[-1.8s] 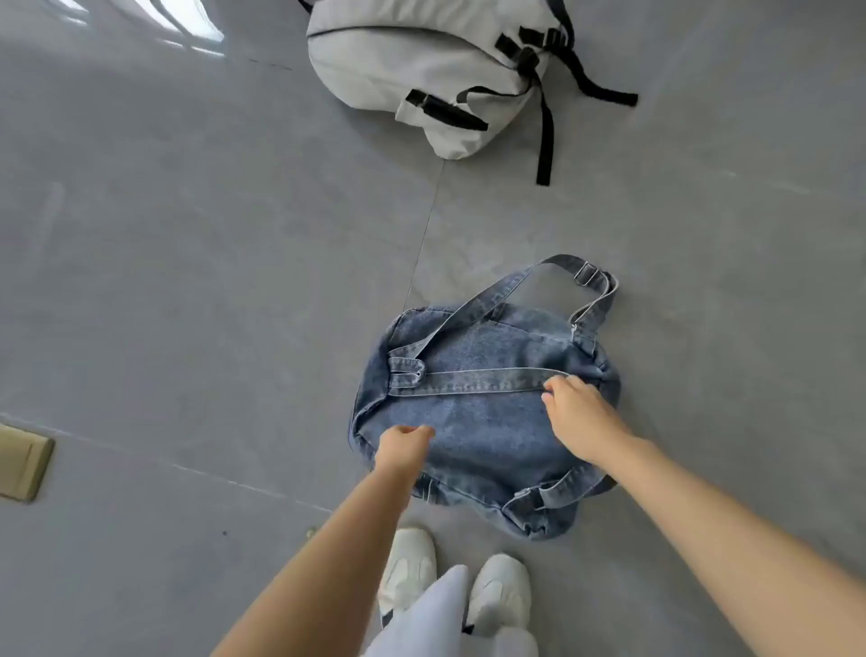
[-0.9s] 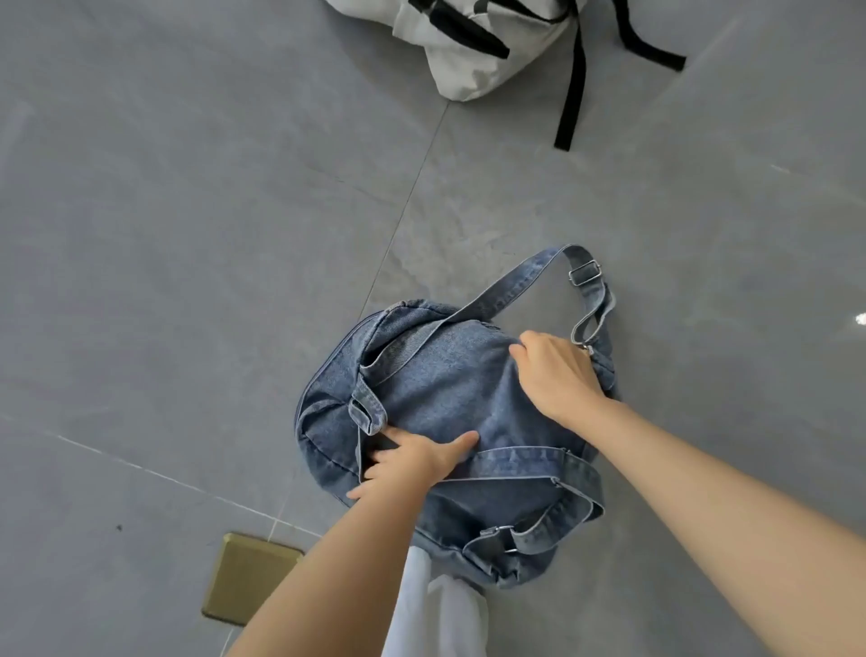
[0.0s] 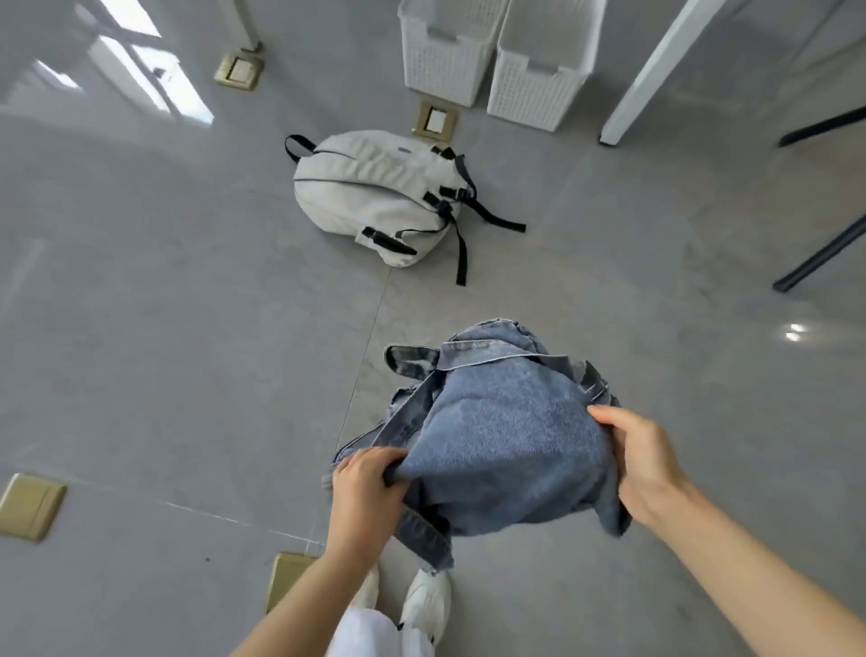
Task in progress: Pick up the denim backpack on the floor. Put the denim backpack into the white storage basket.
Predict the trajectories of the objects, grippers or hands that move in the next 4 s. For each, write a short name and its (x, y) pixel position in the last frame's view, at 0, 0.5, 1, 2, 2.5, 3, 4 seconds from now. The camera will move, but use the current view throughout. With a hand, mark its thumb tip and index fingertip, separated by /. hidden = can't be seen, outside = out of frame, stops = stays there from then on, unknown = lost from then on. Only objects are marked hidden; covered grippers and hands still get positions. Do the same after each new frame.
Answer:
blue denim backpack: (494, 436) (676, 342) outside outside outside outside outside
left hand: (406, 481)/(417, 467) (417, 438)/(397, 353) (393, 45)/(437, 12) outside outside outside outside
right hand: (581, 406)/(562, 411) outside unknown

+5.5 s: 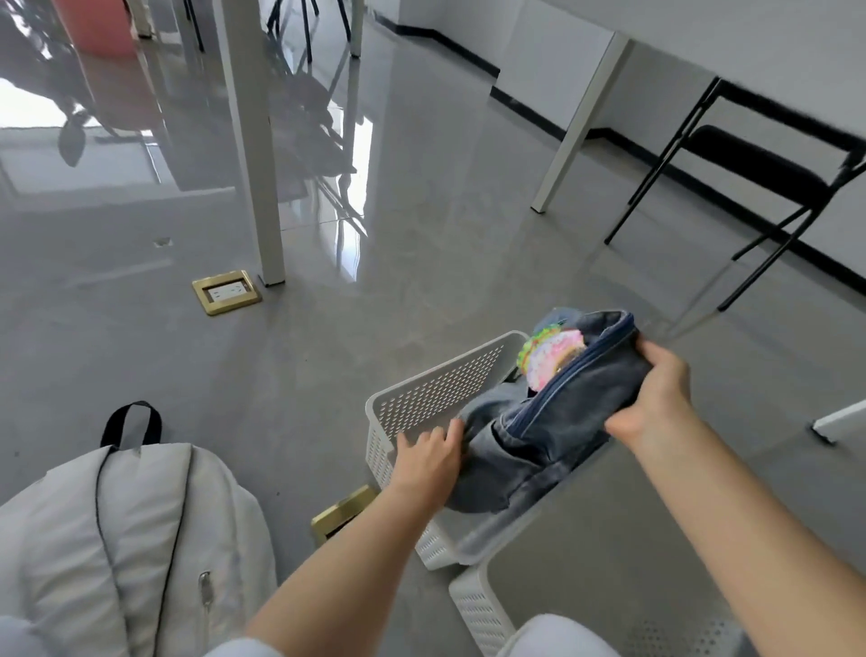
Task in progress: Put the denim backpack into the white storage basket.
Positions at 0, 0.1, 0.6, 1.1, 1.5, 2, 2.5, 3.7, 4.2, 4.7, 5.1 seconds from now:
blue denim backpack: (548, 420) (534, 431) (541, 432) (558, 433) (541, 419) (540, 425) (537, 435) (494, 447) (485, 455) (507, 473) (499, 425)
left hand: (455, 447)/(453, 426) (441, 469)/(445, 452) (441, 412)/(442, 402) (465, 430)/(454, 424) (436, 465)/(428, 436) (443, 371)/(452, 385) (513, 489)/(512, 494) (431, 460)/(470, 446) (467, 415)/(438, 425) (478, 429)/(541, 407) (479, 342)/(522, 309)
right hand: (623, 326)/(588, 326) (600, 349)/(566, 353) (620, 365)/(594, 364) (689, 364)/(652, 343) (666, 350)/(639, 324) (654, 362)/(624, 345) (607, 358)/(591, 361) (518, 396)/(514, 389) (454, 485)/(443, 436) (581, 414)/(519, 365) (559, 424)/(554, 408)

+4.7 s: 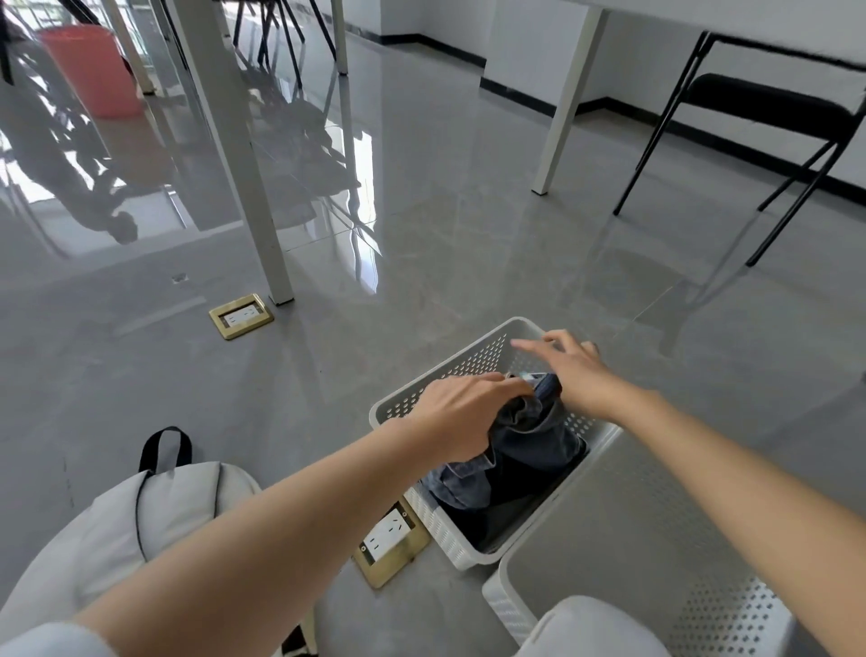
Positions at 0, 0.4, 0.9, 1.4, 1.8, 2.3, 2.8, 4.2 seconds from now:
blue denim backpack: (511, 454) (495, 406) (480, 360) (475, 400) (477, 391) (471, 386) (477, 385) (533, 411)
left hand: (474, 412)/(536, 383) (462, 325)/(500, 287) (454, 259)/(451, 218) (503, 314)/(483, 278) (485, 315)/(473, 244) (459, 284)/(446, 268) (467, 268)/(459, 265) (493, 392)/(491, 408)
right hand: (584, 387)/(515, 346) (561, 400)/(556, 384) (560, 458)/(552, 450) (528, 403)/(532, 397) (472, 403)/(480, 408) (504, 365)/(485, 369) (567, 418)/(575, 423) (603, 302)/(613, 305)

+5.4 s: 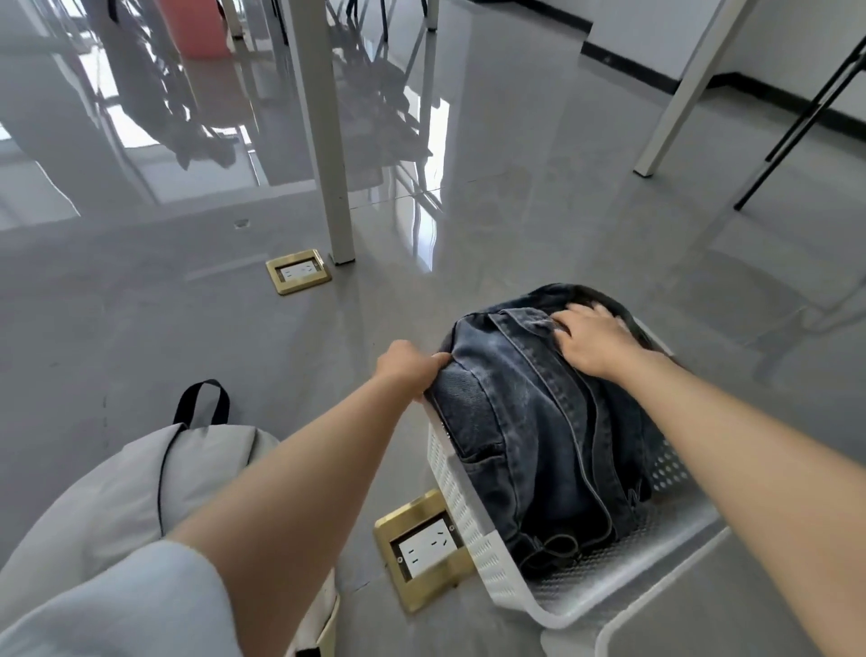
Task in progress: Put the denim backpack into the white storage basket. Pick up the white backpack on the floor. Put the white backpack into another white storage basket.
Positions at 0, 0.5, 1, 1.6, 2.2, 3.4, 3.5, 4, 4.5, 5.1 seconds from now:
blue denim backpack: (541, 420) (678, 441) stops
white backpack with black straps: (156, 522) (156, 522) (156, 522) (109, 647) (103, 652) (756, 556) outside outside outside outside
left hand: (449, 355)/(425, 377) (221, 523)/(227, 522) (158, 534)/(120, 517) (97, 554)/(61, 500) (90, 532)/(97, 559) (737, 287)/(631, 319) (837, 296)/(738, 320) outside outside/(842, 631) outside
right hand: (558, 326)/(553, 315) (352, 441)/(354, 433) (217, 522)/(295, 484) (248, 518)/(277, 513) (244, 495)/(299, 506) outside outside outside outside unknown

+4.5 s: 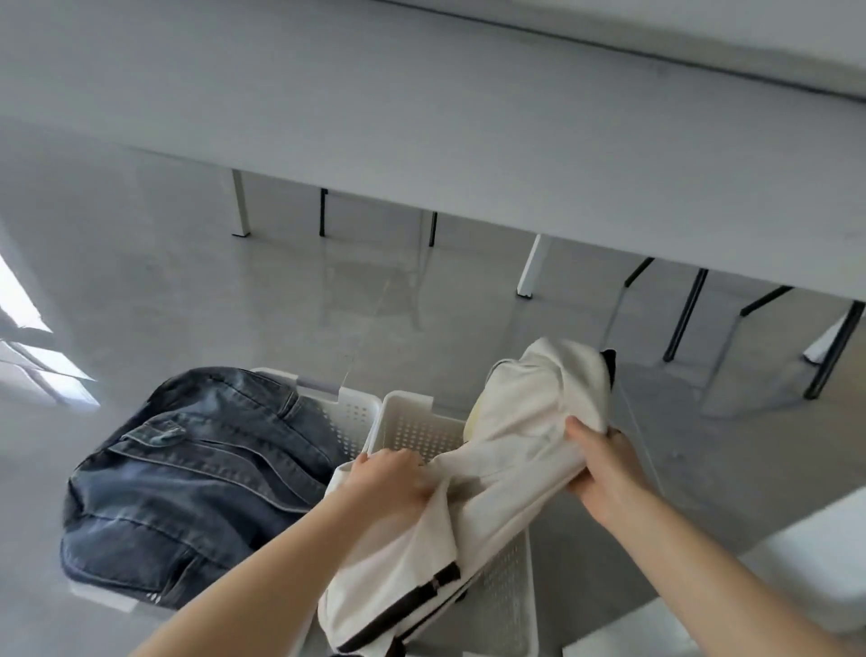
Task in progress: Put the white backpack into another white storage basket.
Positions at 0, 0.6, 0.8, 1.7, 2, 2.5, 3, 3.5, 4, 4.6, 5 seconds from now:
white backpack with black straps: (467, 494) (491, 489) (494, 499) (510, 471) (495, 473) (489, 480) (484, 477) (497, 455) (485, 476) (454, 461) (439, 473)
left hand: (434, 485)/(416, 473) (414, 471)/(431, 461) (427, 473)/(441, 464) (425, 528)/(425, 508) (415, 551)/(419, 543) (448, 429)/(449, 423) (460, 385)/(447, 387) (468, 326)/(472, 329) (432, 471)/(418, 450) (392, 503)/(391, 513) (360, 564)/(361, 574)
right hand: (563, 419)/(564, 415) (601, 443)/(661, 393) (472, 535)/(454, 436) (479, 500)/(450, 475) (482, 549)/(461, 481) (497, 552)/(485, 492) (534, 354)/(550, 332) (596, 322)/(602, 328) (536, 399)/(540, 406) (508, 400)/(501, 394) (494, 410)/(482, 400)

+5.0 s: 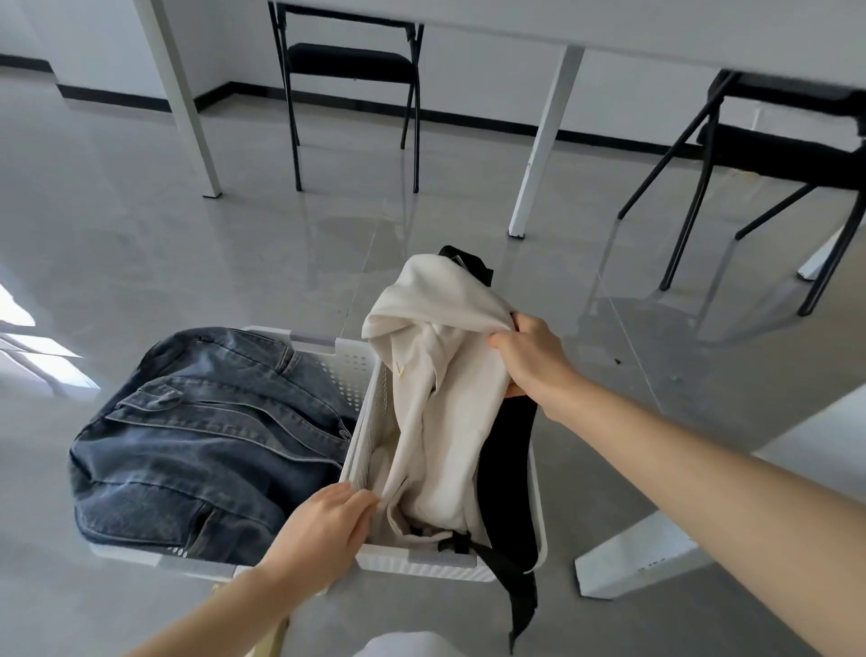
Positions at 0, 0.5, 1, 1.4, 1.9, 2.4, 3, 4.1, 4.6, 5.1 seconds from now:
white backpack with black straps: (447, 406) (451, 401) (436, 415) (437, 421) (426, 416) (414, 400) (397, 413) (387, 427) (403, 428) (453, 413)
left hand: (375, 503)/(377, 513) (406, 471)/(388, 467) (340, 282)/(381, 313) (409, 336)/(395, 322) (350, 334)/(354, 325) (332, 344)/(337, 320) (309, 352)/(318, 327) (296, 379)/(308, 335) (340, 351)/(337, 312) (480, 398)/(463, 341)
right hand: (497, 341)/(484, 333) (491, 318)/(496, 329) (512, 337)/(508, 316) (497, 447)/(504, 452) (471, 460)/(462, 441) (485, 303)/(483, 277) (506, 500)/(496, 490) (386, 365)/(407, 303) (445, 376)/(457, 364) (428, 315)/(444, 311)

